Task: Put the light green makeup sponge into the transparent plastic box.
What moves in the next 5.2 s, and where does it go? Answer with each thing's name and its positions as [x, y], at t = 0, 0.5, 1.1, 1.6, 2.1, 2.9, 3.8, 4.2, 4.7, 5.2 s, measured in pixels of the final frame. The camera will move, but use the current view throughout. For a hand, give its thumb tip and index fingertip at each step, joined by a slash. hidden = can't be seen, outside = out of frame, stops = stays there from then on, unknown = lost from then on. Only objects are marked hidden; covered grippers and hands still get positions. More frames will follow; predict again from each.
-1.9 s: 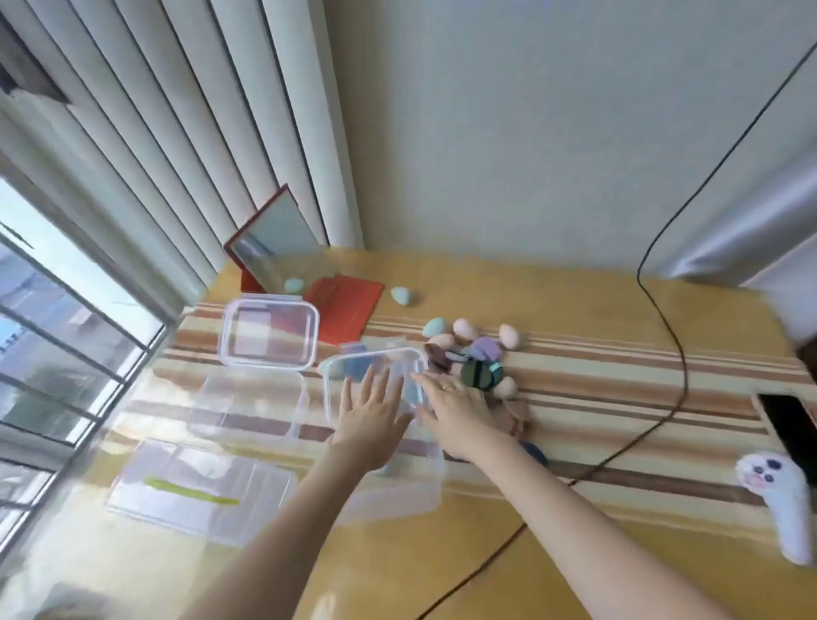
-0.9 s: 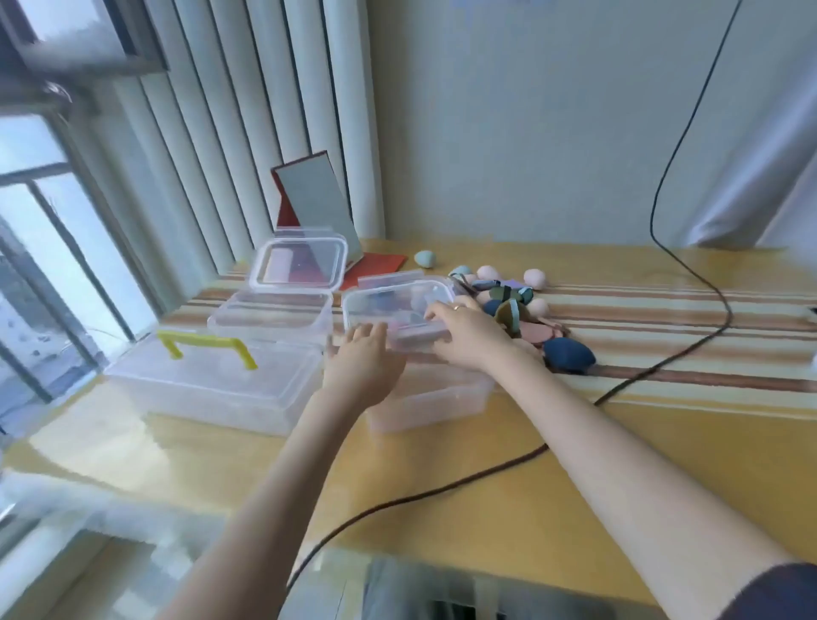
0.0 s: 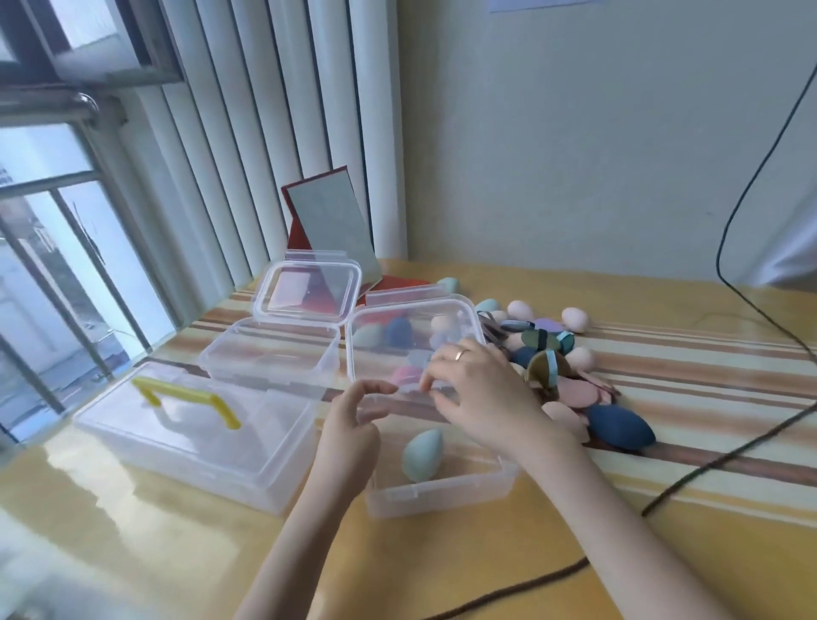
light green makeup sponge: [423, 455] [426, 427] [456, 361] [430, 354] [443, 309] [430, 315] [424, 331] [427, 326] [344, 329] [348, 368]
light green makeup sponge: [486, 307] [486, 307] [486, 307] [486, 307] [480, 310] [453, 302] [436, 320] [438, 316] [371, 343] [355, 377]
light green makeup sponge: [448, 286] [448, 286] [448, 286] [448, 286] [448, 286] [448, 286] [447, 275] [446, 269] [414, 388] [380, 434]
left hand: [359, 429]/[395, 396] [354, 416]/[371, 399] [469, 330]/[480, 332] [438, 320]/[438, 321] [448, 289]/[449, 275] [436, 301]/[434, 268] [427, 309]/[428, 293] [428, 301]/[431, 284] [365, 317]/[365, 313] [377, 382]/[356, 351]
right hand: [432, 384]/[419, 386] [420, 434]/[403, 416] [453, 361]/[464, 340] [515, 308]/[498, 298] [494, 303]/[477, 294] [455, 293]/[454, 296] [441, 291]/[431, 279] [435, 259]/[444, 256] [404, 374]/[416, 358] [391, 432]/[384, 414]

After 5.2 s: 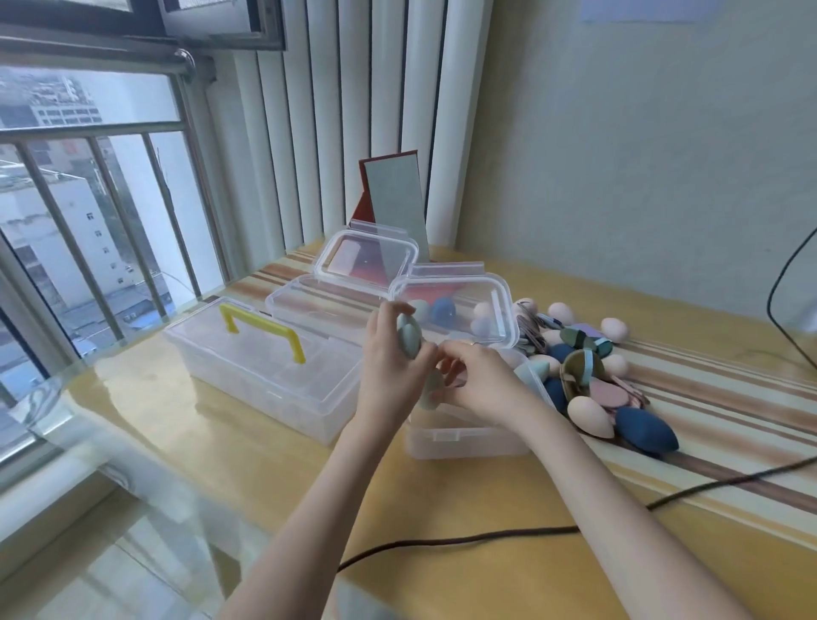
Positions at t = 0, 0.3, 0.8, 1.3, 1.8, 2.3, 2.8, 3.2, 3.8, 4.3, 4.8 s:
light green makeup sponge: [405, 330] [395, 337] [405, 342] [414, 347] [424, 353] [419, 350] [434, 377] [436, 384] [437, 376] [452, 402] [434, 427]
light green makeup sponge: [411, 337] [406, 335] [428, 352] [431, 355] [459, 358] [426, 410] [430, 417] stops
left hand: [429, 347]/[415, 315] [418, 352]/[405, 304] [433, 374]/[438, 331] [432, 380]/[441, 339] [431, 379]/[437, 303] [429, 371]/[426, 307] [443, 403]/[448, 381] [423, 404]/[449, 363] [429, 396]/[430, 368] [425, 401]/[443, 384] [424, 383]/[433, 389]
right hand: [431, 395]/[430, 376] [421, 398]/[429, 373] [434, 379]/[430, 365] [430, 357]/[429, 352] [452, 345]/[465, 348] [415, 413]/[423, 391] [431, 415]/[431, 400] [452, 358]/[446, 380] [429, 377]/[425, 360] [451, 390]/[456, 391] [443, 421]/[430, 403]

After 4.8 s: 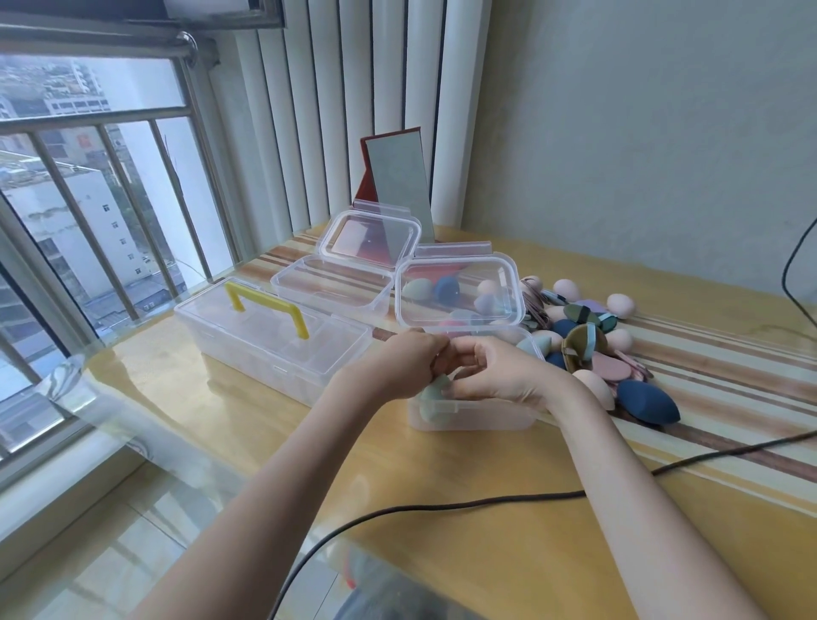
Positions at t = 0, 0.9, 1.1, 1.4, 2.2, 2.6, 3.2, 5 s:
light green makeup sponge: [536, 345] [536, 345] [536, 345] [536, 345] [536, 345] [536, 345] [553, 332] [457, 305]
left hand: [426, 358]/[434, 362] [436, 345]/[452, 345] [409, 317]/[428, 315] [410, 314]/[426, 316] [411, 315]/[428, 317] [417, 320]/[432, 320] [485, 328]/[488, 321] [469, 324]/[462, 308]
right hand: [444, 393]/[431, 375] [456, 372]/[444, 380] [448, 382]/[429, 383] [456, 375]/[435, 378] [448, 387]/[416, 385] [474, 344]/[445, 343] [564, 319]/[559, 324] [473, 262]/[466, 257]

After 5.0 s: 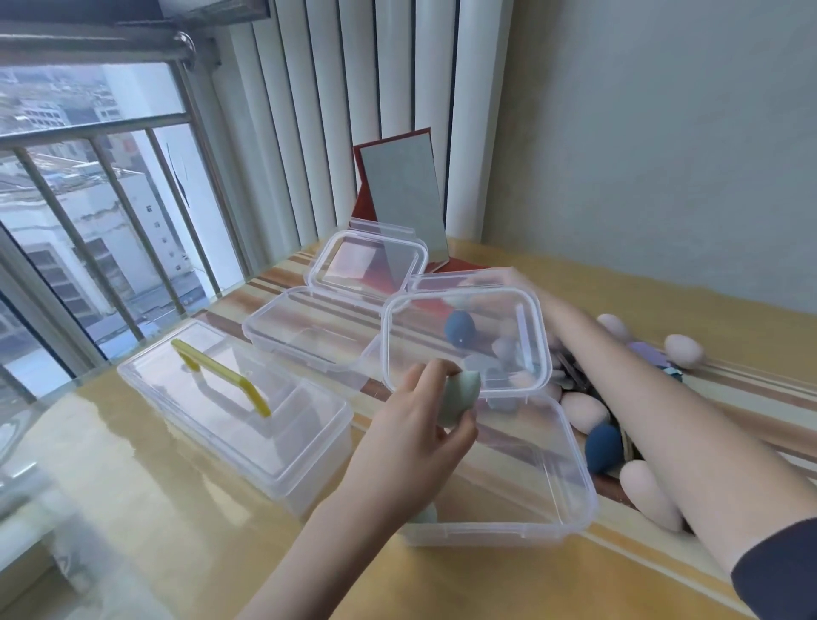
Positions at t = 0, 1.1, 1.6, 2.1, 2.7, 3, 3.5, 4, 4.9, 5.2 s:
light green makeup sponge: [457, 396] [464, 391] [482, 406] [479, 404] [421, 395] [428, 399] [450, 413] [446, 414] [439, 415] [438, 418]
light green makeup sponge: hidden [449, 348] [478, 367] [470, 365] [408, 350] [415, 356] [448, 371] [470, 389] [452, 487] [456, 477]
small dark blue makeup sponge: [604, 447] [604, 447] [604, 447] [610, 435] [466, 473] [442, 470] [440, 485] stops
left hand: [479, 405]/[469, 379] [461, 343]/[469, 341] [499, 360]/[496, 367] [491, 352]/[494, 360] [401, 329]/[429, 358] [410, 334]/[434, 365] [454, 364]/[438, 385] [489, 399]/[448, 386] [431, 390]/[436, 381] [431, 394]/[435, 386]
right hand: [491, 294]/[483, 286] [623, 335]/[610, 330] [604, 414]/[605, 412] [589, 430]/[595, 413] [469, 444]/[465, 437] [449, 443]/[443, 441] [475, 405]/[464, 408] [481, 373]/[476, 370] [461, 486]/[455, 455] [473, 467]/[462, 445]

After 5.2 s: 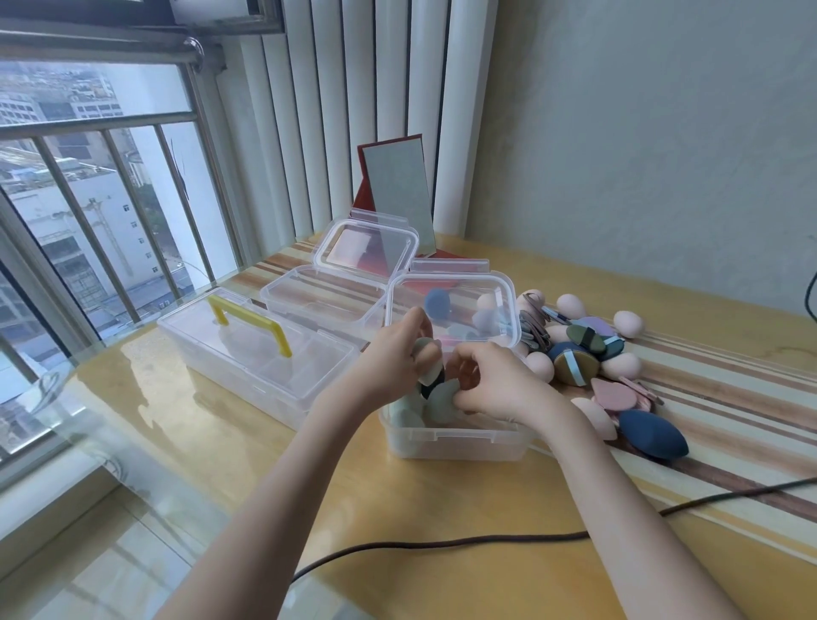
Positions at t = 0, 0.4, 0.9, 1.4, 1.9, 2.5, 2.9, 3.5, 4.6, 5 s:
light green makeup sponge: [428, 362] [436, 360] [442, 381] [470, 406] [441, 424] [441, 427] [441, 427] [441, 427] [441, 427] [474, 430]
light green makeup sponge: [442, 403] [437, 410] [437, 410] [437, 396] [427, 388] [438, 393] [435, 393] [435, 393] [428, 400] [433, 405]
left hand: [423, 343]/[426, 337] [453, 354]/[443, 344] [466, 387]/[446, 355] [424, 398]/[445, 369] [422, 395]/[435, 380] [418, 379]/[445, 369] [385, 361]/[429, 357] [385, 362]/[427, 358] [414, 371]/[429, 373] [421, 374]/[427, 383]
right hand: [455, 401]/[447, 383] [448, 394]/[450, 373] [439, 368]/[447, 367] [466, 415]/[462, 383] [449, 426]/[440, 401] [466, 403]/[459, 382] [452, 401]/[448, 389] [459, 391]/[453, 374] [429, 401]/[438, 382] [443, 408]/[453, 404]

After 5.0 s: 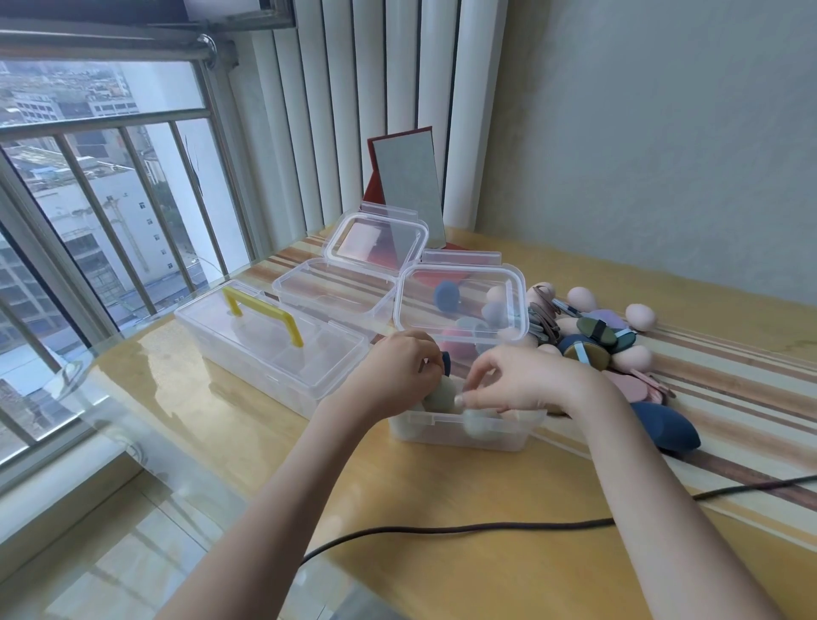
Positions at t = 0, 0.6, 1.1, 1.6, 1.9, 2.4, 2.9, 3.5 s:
light green makeup sponge: [483, 419] [470, 413] [455, 411] [439, 408] [439, 409] [438, 416] stops
light green makeup sponge: [442, 395] [439, 388] [436, 379] [427, 371] [428, 375] [429, 382] [438, 380] [436, 377]
left hand: [430, 365]/[436, 374] [445, 376]/[439, 372] [440, 372]/[431, 373] [438, 372]/[443, 361] [431, 371]/[445, 365] [436, 371]/[443, 362] [419, 358]/[445, 361] [395, 343]/[435, 333]
right hand: [452, 398]/[461, 394] [482, 413]/[470, 403] [454, 415]/[445, 396] [453, 413]/[438, 387] [450, 403]/[435, 399] [443, 406]/[433, 405] [456, 380]/[458, 371] [469, 354]/[460, 351]

